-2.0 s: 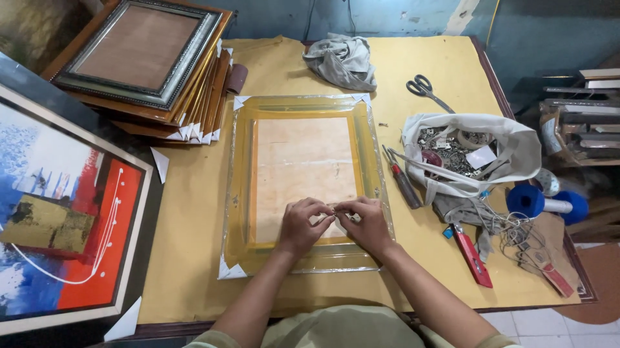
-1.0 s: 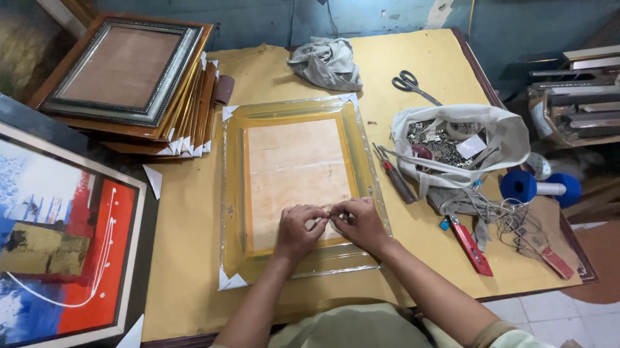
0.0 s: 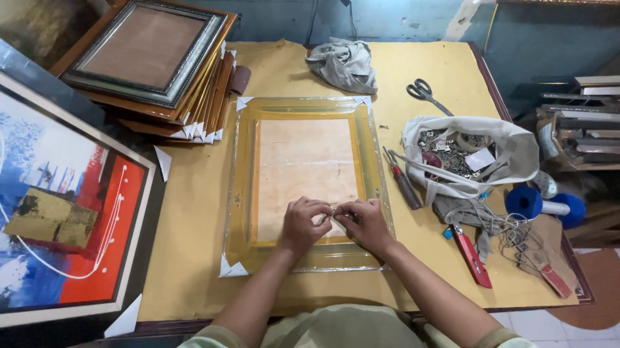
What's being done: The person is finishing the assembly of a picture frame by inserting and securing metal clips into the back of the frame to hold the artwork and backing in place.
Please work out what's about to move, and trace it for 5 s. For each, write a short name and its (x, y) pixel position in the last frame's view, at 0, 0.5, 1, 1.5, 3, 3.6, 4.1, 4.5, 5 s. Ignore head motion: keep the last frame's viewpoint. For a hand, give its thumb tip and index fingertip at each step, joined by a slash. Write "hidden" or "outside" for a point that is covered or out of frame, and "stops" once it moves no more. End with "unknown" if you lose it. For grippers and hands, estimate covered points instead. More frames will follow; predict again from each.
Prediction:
small metal hanger clip: (332, 211) (332, 212) (333, 213) (333, 213) (320, 202) (331, 207) stops
left hand: (330, 220)/(332, 216) (330, 219)/(331, 220) (330, 220)/(331, 222) (330, 220)/(331, 221) (319, 202)/(319, 201) (331, 207)/(331, 214) (331, 209)/(326, 219) (333, 211)/(330, 213) (333, 214)/(330, 214)

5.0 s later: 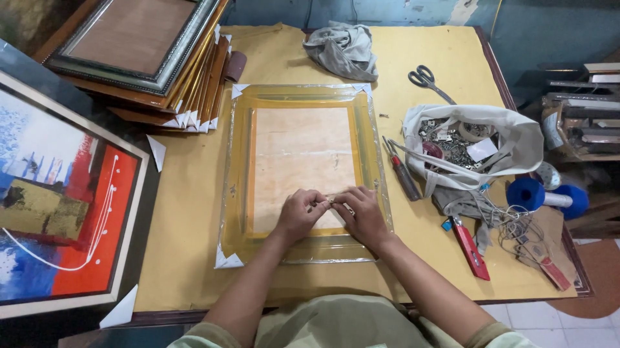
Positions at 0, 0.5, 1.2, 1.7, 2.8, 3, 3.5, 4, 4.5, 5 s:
left hand: (330, 205)/(327, 205) (330, 206)/(329, 205) (317, 195)/(314, 196) (324, 199)/(323, 198) (327, 202)/(326, 200) (324, 202)/(323, 201) (323, 208)/(317, 199) (326, 203)/(323, 204) (329, 204)/(328, 207) (329, 207)/(332, 206)
right hand: (334, 204)/(334, 204) (334, 203)/(334, 204) (328, 206)/(326, 202) (335, 196)/(334, 194) (332, 202)/(331, 191) (333, 203)/(332, 193) (336, 199)/(333, 194) (332, 206)/(329, 203) stops

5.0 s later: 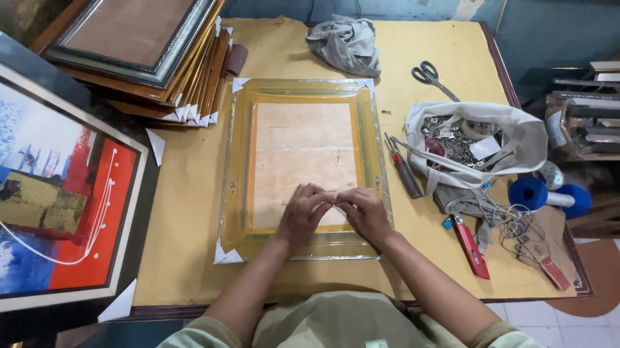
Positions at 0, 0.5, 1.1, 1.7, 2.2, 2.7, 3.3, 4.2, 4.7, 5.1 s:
small metal hanger clip: (334, 199) (331, 199) (329, 197) (333, 200) (334, 199) (332, 199) (333, 201) (333, 200) (332, 200) (317, 187)
left hand: (330, 204)/(333, 203) (329, 202)/(327, 199) (327, 202)/(323, 195) (328, 203)/(328, 202) (332, 204)/(328, 202) (330, 204)/(327, 202) (333, 208)/(331, 208) (329, 203)/(328, 204) (331, 204)/(325, 207) (312, 188)/(310, 192)

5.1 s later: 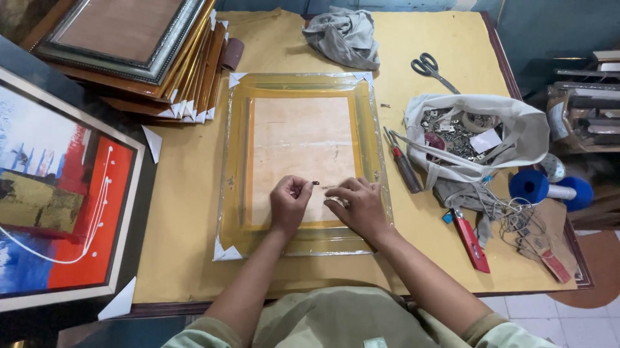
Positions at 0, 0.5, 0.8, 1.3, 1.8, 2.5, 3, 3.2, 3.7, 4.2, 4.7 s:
small metal hanger clip: (316, 183) (328, 186) (330, 189) stops
small metal hanger rings: hidden (333, 196) (344, 206) (345, 207) (345, 207) hidden hidden hidden hidden hidden hidden
left hand: (311, 184)/(308, 187) (322, 187)/(320, 190) (324, 190)/(322, 191) (324, 191)/(323, 191) (325, 191)/(324, 191) stops
right hand: (328, 201)/(328, 196) (340, 190)/(341, 191) (340, 192)/(342, 188) (338, 190)/(335, 187) (343, 190)/(341, 188) (337, 192)/(335, 189) (337, 192)/(334, 188) (334, 195)/(331, 189) stops

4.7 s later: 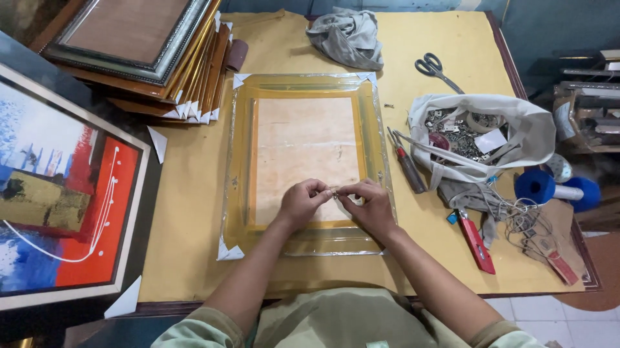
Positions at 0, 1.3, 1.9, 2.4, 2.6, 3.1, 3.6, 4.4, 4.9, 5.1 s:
left hand: (332, 192)/(331, 192) (325, 188)/(325, 189) (328, 189)/(327, 190) (329, 188)/(328, 189) (330, 188)/(328, 188) (330, 187)/(330, 188) (331, 188)/(330, 188) (331, 190)/(331, 190) (335, 197)/(334, 192) (339, 208)/(334, 195)
right hand: (339, 198)/(337, 192) (335, 199)/(338, 195) (354, 187)/(354, 186) (346, 189)/(342, 187) (345, 189)/(342, 188) (340, 191)/(338, 185) (343, 189)/(340, 184) (339, 189)/(332, 186) (337, 199)/(337, 197) (337, 201)/(338, 199)

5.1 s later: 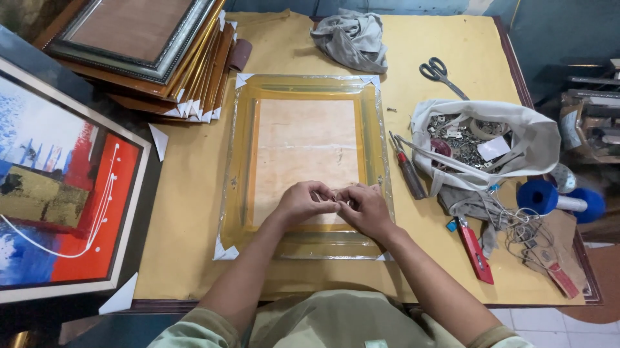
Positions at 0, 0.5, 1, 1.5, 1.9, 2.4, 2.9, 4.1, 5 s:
left hand: (337, 212)/(333, 199) (332, 204)/(330, 197) (334, 205)/(332, 190) (328, 195)/(324, 193) (327, 195)/(324, 193) (319, 193)/(320, 187) (311, 189)/(312, 185) (318, 181)/(319, 171) (311, 182)/(309, 178)
right hand: (336, 205)/(337, 203) (335, 202)/(337, 201) (340, 199)/(343, 200) (340, 198)/(340, 197) (393, 166)/(386, 167) (536, 129)/(526, 130) (482, 135)/(470, 130) (465, 143)/(460, 140) (494, 134)/(486, 133)

